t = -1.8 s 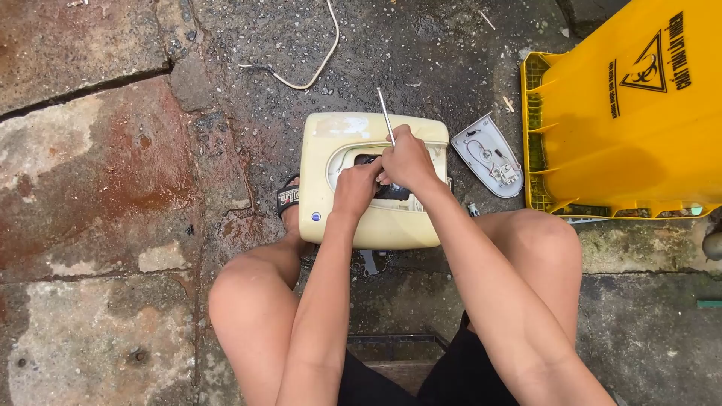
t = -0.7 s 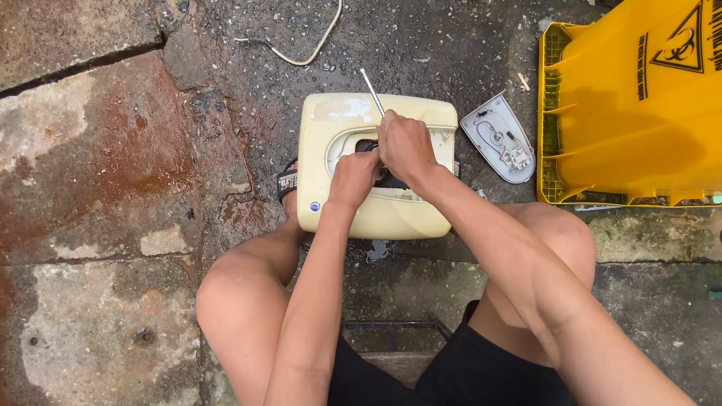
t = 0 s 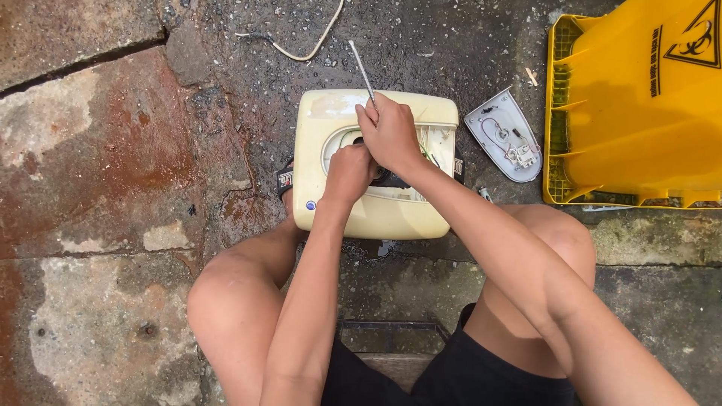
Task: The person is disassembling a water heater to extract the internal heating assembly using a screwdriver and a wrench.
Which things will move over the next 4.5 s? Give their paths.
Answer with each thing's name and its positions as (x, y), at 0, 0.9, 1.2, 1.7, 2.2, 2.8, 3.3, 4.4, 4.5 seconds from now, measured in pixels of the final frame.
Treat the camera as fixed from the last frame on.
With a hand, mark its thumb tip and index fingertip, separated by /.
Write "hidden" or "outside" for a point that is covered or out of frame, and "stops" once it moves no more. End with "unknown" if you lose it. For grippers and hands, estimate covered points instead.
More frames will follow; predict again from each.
metal T-handle socket wrench: (373, 101) (408, 118) (412, 121) (414, 130) (407, 129) (402, 119) (395, 107) (388, 115) (399, 117)
left hand: (372, 156)/(368, 166) (382, 159)/(379, 163) (384, 161)/(383, 161) (383, 160)/(383, 161) (381, 160)/(384, 160) (374, 157)/(370, 156) (373, 159)/(370, 162) (382, 157)/(380, 163) (383, 157)/(381, 160)
right hand: (360, 107)/(378, 123) (397, 121)/(406, 139) (401, 124)/(406, 141) (393, 128)/(397, 138) (388, 121)/(393, 128) (387, 123)/(389, 134) (388, 130)/(389, 134) (377, 126)/(392, 131) (389, 124)/(399, 131)

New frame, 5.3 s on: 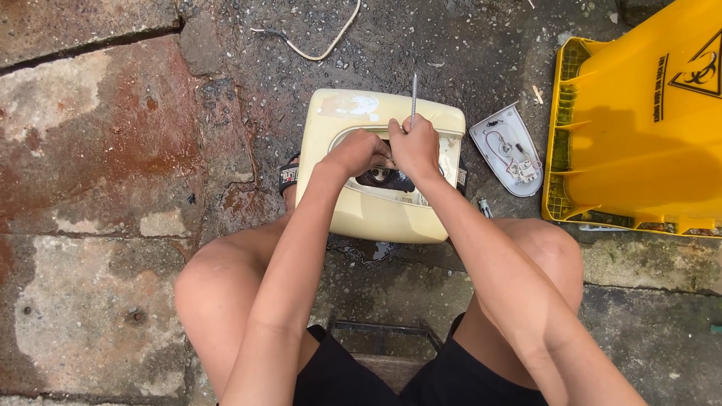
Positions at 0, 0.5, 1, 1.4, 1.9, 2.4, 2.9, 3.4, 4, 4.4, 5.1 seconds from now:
metal T-handle socket wrench: (412, 123) (401, 114) (372, 128) (384, 116) (399, 112) (409, 123) (409, 123) (407, 128) (370, 126) (383, 111) (404, 121)
left hand: (388, 165)/(391, 162) (383, 161)/(386, 160) (385, 160)/(386, 163) (377, 158)/(374, 169) (382, 153)/(381, 163) (387, 159)/(387, 165) (386, 160)/(388, 165) (381, 158)/(379, 162) (381, 160)/(373, 164) (378, 154)/(376, 161) (383, 162)/(378, 164)
right hand: (397, 121)/(407, 135) (388, 125)/(397, 133) (376, 136)/(389, 137) (378, 129)/(392, 136) (391, 119)/(400, 129) (401, 130)/(407, 138) (399, 130)/(406, 139) (395, 133)/(402, 139) (374, 134)/(385, 136) (374, 117)/(391, 129) (399, 114)/(403, 141)

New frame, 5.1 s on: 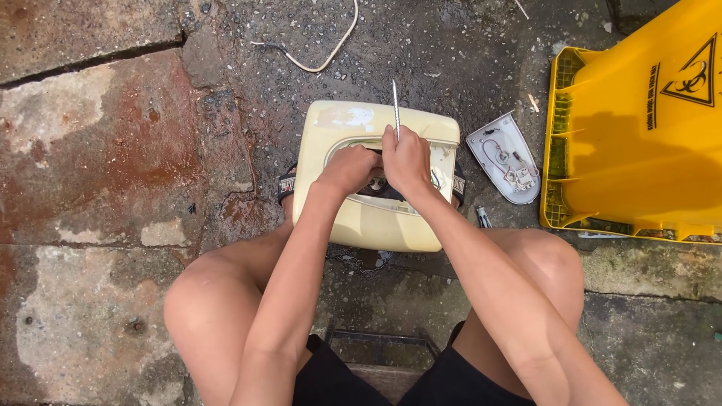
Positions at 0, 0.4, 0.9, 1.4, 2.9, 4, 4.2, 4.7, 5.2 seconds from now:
metal T-handle socket wrench: (398, 132) (401, 130) (412, 137) (401, 131) (395, 144) (397, 145) (392, 150) (379, 148) (391, 147)
right hand: (392, 126)/(396, 151) (396, 123)/(399, 148) (407, 130)/(403, 151) (393, 125)/(393, 151) (389, 141)/(390, 156) (389, 147)/(399, 161) (386, 182)/(395, 167) (404, 169)/(394, 157) (395, 171)/(396, 158)

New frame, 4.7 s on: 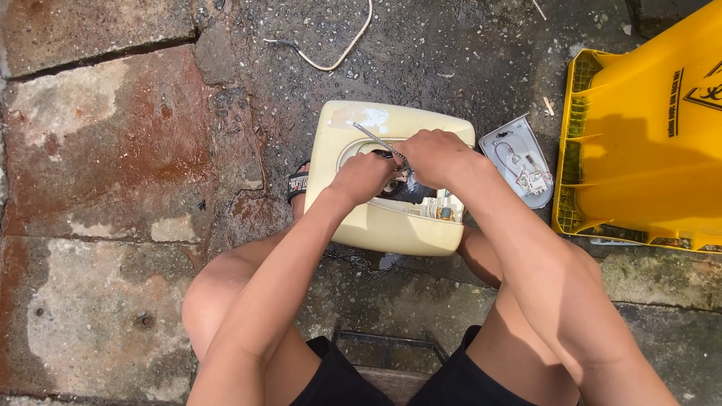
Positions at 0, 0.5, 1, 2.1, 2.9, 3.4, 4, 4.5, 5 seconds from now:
metal T-handle socket wrench: (393, 151) (406, 150) (410, 153) (404, 153) (410, 154) (401, 156) (411, 159) (408, 162) (401, 158)

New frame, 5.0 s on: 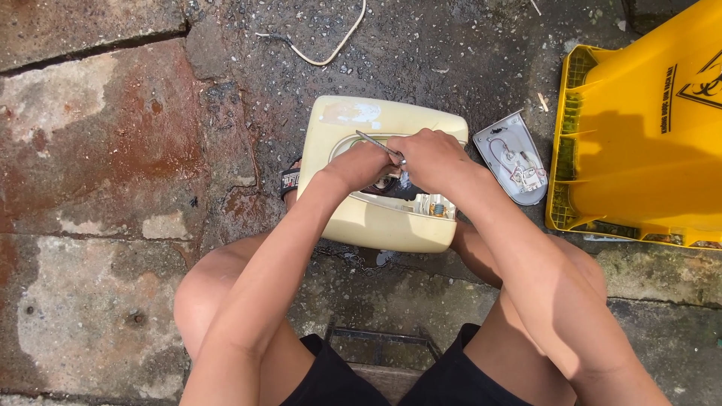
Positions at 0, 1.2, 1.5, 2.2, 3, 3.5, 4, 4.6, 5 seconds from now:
right hand: (408, 167)/(402, 160) (411, 162)/(399, 150) (404, 154)/(402, 136) (411, 165)/(404, 157) (404, 167)/(407, 165) (400, 168)/(401, 164) (407, 159)/(403, 146) (407, 162)/(413, 161) (407, 167)/(411, 165)

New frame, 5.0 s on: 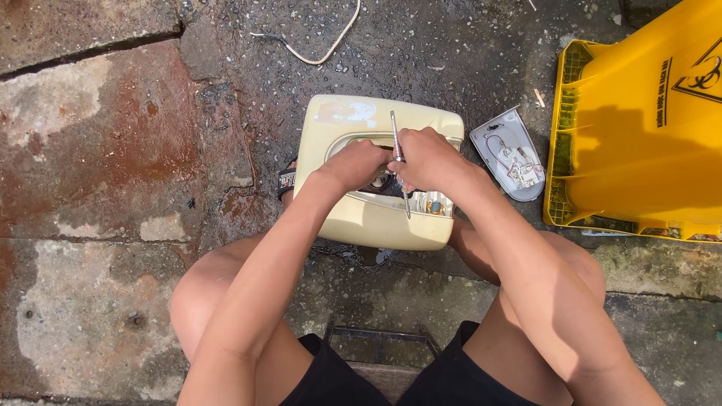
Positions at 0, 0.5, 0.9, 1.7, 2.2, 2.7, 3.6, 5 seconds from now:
right hand: (402, 165)/(406, 162) (403, 161)/(396, 152) (400, 159)/(405, 145) (399, 169)/(406, 167) (401, 159)/(394, 149) (399, 162)/(404, 145) (400, 166)/(407, 154) (403, 162)/(399, 155)

